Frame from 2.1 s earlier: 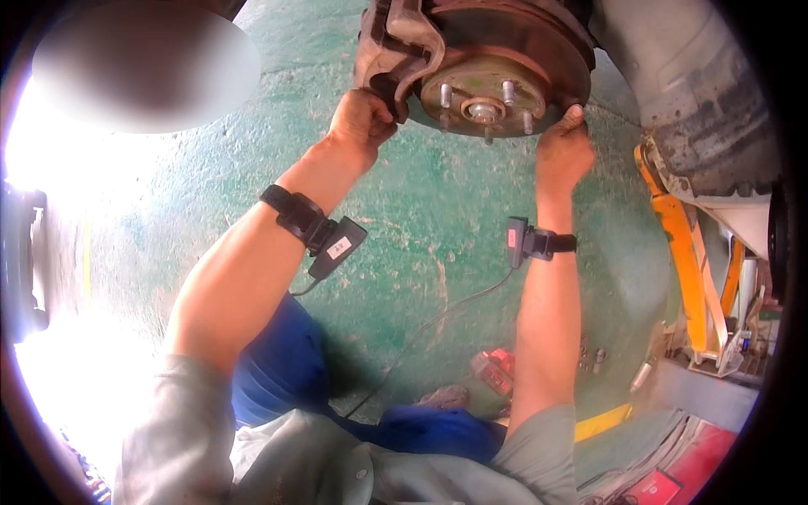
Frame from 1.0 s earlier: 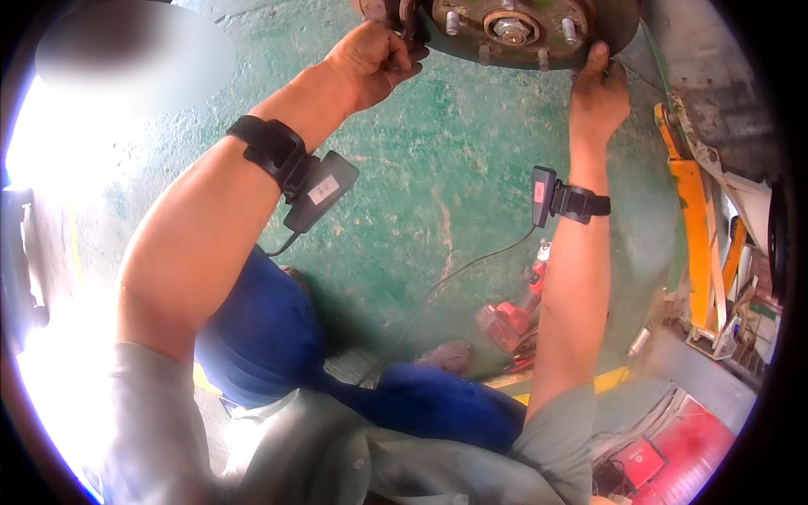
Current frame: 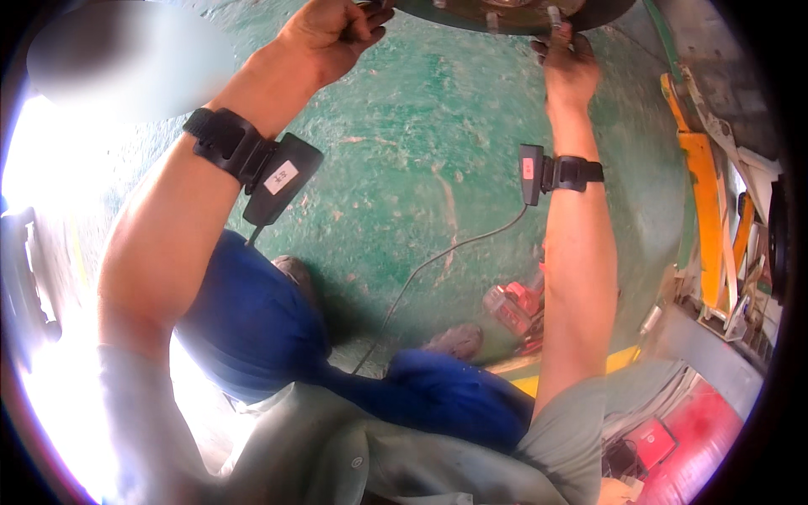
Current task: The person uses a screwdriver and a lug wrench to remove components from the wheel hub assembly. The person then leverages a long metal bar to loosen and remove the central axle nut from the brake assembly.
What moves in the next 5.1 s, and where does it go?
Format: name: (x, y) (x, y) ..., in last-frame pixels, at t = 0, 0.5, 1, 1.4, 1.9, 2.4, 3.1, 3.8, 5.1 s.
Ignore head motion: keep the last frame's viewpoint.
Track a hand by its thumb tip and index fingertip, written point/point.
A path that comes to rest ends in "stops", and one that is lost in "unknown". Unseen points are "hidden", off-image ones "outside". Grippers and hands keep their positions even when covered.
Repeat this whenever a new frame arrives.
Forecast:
dark-handled flat screwdriver: hidden hidden (554, 327) (548, 329) (555, 287) (560, 178) (521, 121) stops
brake disc and wheel hub assembly: (505, 6) outside stops
left hand: (361, 31)/outside (312, 26)/(338, 3) (440, 81)/(450, 70) (493, 124)/(494, 112) (510, 163)/(510, 152) (581, 165)/(562, 171) (544, 81)/(527, 107) (541, 61)/(535, 108) (534, 58)/(531, 105)
right hand: (561, 21)/(554, 33) (544, 59)/(536, 63) (558, 337)/(557, 338) (541, 333)/(551, 338) (544, 330)/(541, 337) (553, 226)/(566, 194) (535, 154)/(501, 140) (542, 148)/(498, 133) (539, 155)/(487, 128)

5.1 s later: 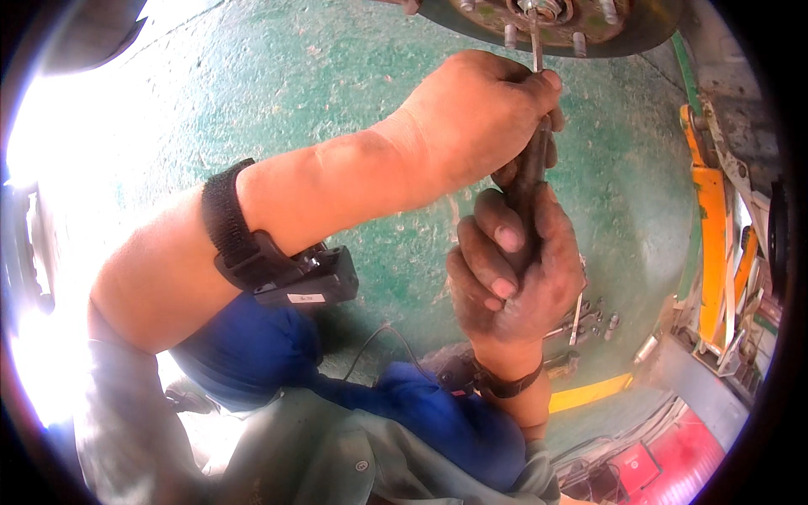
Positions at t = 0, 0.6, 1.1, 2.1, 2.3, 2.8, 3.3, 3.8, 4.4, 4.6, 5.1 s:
dark-handled flat screwdriver: (537, 149) (537, 151) (538, 148) (545, 152) (529, 151) (529, 145) (541, 142) (551, 141) (556, 138) (551, 134) (537, 151)
left hand: (558, 82)/(549, 132) (562, 82)/(547, 134) (561, 86)/(547, 135) (566, 81)/(555, 133) (555, 71)/(546, 126) (556, 73)/(544, 124) (564, 77)/(537, 120) (566, 66)/(550, 111) (564, 54)/(553, 100) (565, 52)/(547, 95) (558, 119)/(533, 114)
right hand: (553, 190)/(500, 156) (553, 190)/(500, 155) (553, 191)/(504, 161) (560, 181)/(524, 190) (547, 173)/(507, 174) (550, 173)/(509, 172) (566, 178)/(523, 179) (581, 178)/(538, 177) (593, 164)/(566, 168) (582, 165)/(543, 151) (567, 157)/(539, 178)

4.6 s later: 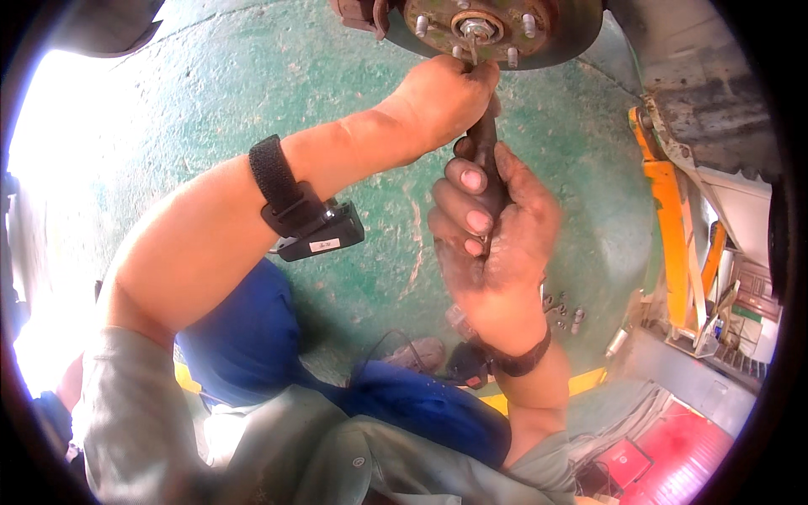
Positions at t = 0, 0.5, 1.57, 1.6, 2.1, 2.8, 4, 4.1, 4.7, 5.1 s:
dark-handled flat screwdriver: (484, 126) (472, 139) (465, 180) (471, 177) (486, 160) (479, 147) (494, 132) (490, 134) (475, 140) (445, 137)
left hand: (497, 65)/(485, 100) (489, 114)/(473, 115) (482, 151)/(489, 157) (487, 151)/(497, 158) (492, 117)/(515, 132) (482, 83)/(519, 106) (491, 73)/(528, 107) (490, 74)/(526, 108) (485, 80)/(514, 115) (468, 86)/(484, 120)
right hand: (505, 144)/(472, 134) (493, 140)/(469, 153) (453, 199)/(440, 189) (456, 202)/(445, 188) (495, 193)/(476, 200) (496, 161)/(463, 187) (517, 155)/(472, 172) (509, 154)/(465, 174) (487, 161)/(451, 183) (448, 147)/(411, 165)

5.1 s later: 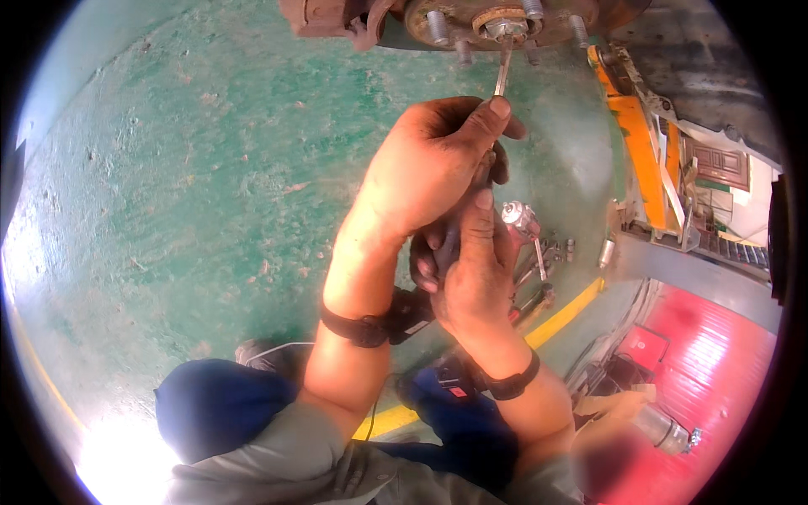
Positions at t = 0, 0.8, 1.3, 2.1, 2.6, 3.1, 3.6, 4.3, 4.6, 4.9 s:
dark-handled flat screwdriver: (480, 170) (517, 175) (515, 153) (561, 278) hidden hidden hidden hidden hidden hidden
wooden-handled hammer: (506, 334) (506, 334) (506, 334) (506, 334) (502, 323) (513, 322) (515, 239) (399, 258) (399, 243) (400, 246)
left hand: (500, 102)/(512, 134) (519, 119)/(534, 143) (512, 117)/(527, 131) (470, 240)/(445, 241) (537, 259)/(514, 233) (409, 363)/(412, 338) (389, 386)/(405, 346) (381, 386)/(388, 345) (379, 382)/(391, 334) (370, 373)/(380, 328)
right hand: (493, 186)/(442, 209) (531, 189)/(482, 214) (510, 182)/(502, 203) (553, 294)/(550, 297) (537, 300)/(538, 299) (527, 305)/(517, 304) (509, 248)/(518, 243) (395, 257)/(407, 246) (402, 243)/(407, 232) (407, 232)/(403, 227)

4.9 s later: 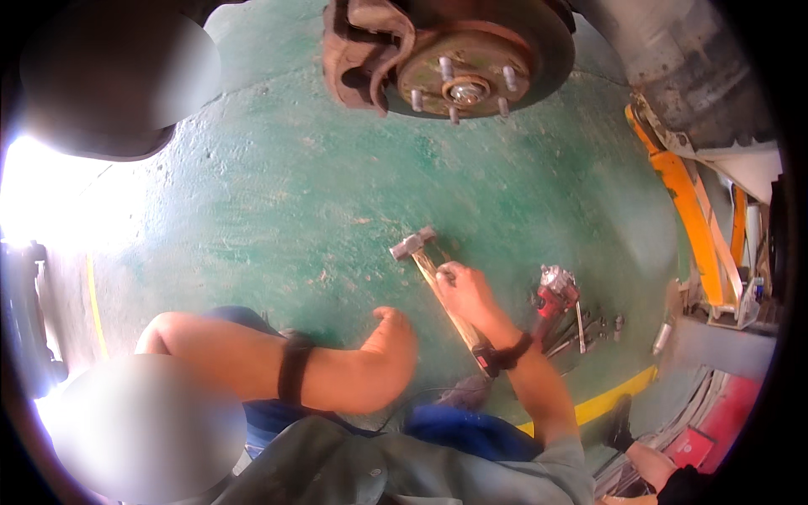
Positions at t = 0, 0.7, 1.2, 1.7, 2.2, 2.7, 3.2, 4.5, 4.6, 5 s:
dark-handled flat screwdriver: hidden hidden hidden (521, 254) (191, 193) (193, 121) (195, 108) (228, 76) (227, 84) (225, 89)
brake disc and wheel hub assembly: (466, 66) (466, 66) (466, 66) (466, 66) (470, 60) (472, 52) (484, 50) (421, 53) (419, 58) (432, 55)
left hand: (370, 367)/(391, 335) (384, 347)/(385, 323) (406, 342)/(408, 321) (508, 284)/(490, 240) (233, 188)/(250, 173) (234, 114)/(246, 102) (237, 99)/(238, 73) (259, 64)/(274, 43) (272, 73)/(276, 61) (275, 70)/(272, 64)
right hand: (442, 272)/(441, 270) (594, 314)/(594, 316) (550, 322)/(561, 323) (539, 239)/(525, 233) outside outside outside outside outside outside/(580, 16)

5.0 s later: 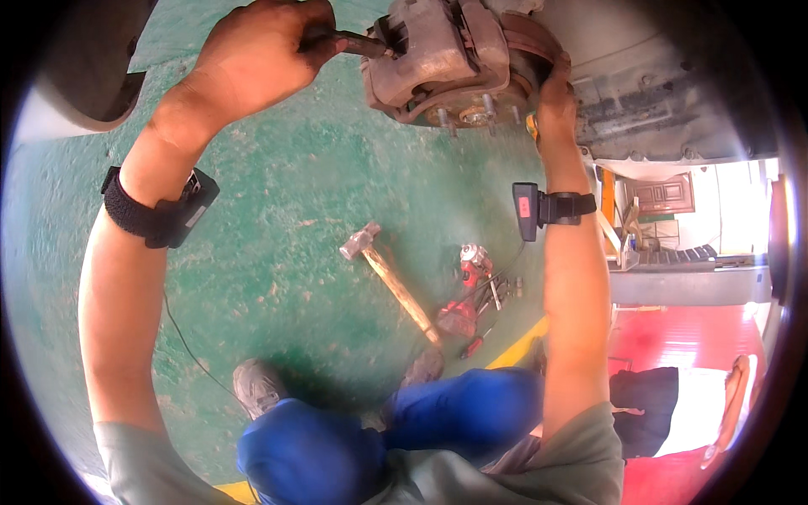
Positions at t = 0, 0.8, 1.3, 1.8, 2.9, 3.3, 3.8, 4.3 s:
dark-handled flat screwdriver: (360, 45) (395, 53) (413, 50) (416, 45) (399, 26) hidden hidden hidden
brake disc and wheel hub assembly: (465, 80) (471, 91) (497, 88) (509, 87) (541, 94) (541, 94) hidden hidden
left hand: (342, 41)/(332, 32) (325, 27)/(310, 23) (316, 34)/(307, 27) (301, 33)/(299, 29) outside unknown
right hand: (562, 51)/(550, 71) (533, 67)/(538, 72) (535, 60)/(558, 69) (529, 67)/(550, 65) (604, 455)/(594, 455) (672, 491)/(659, 499) unknown

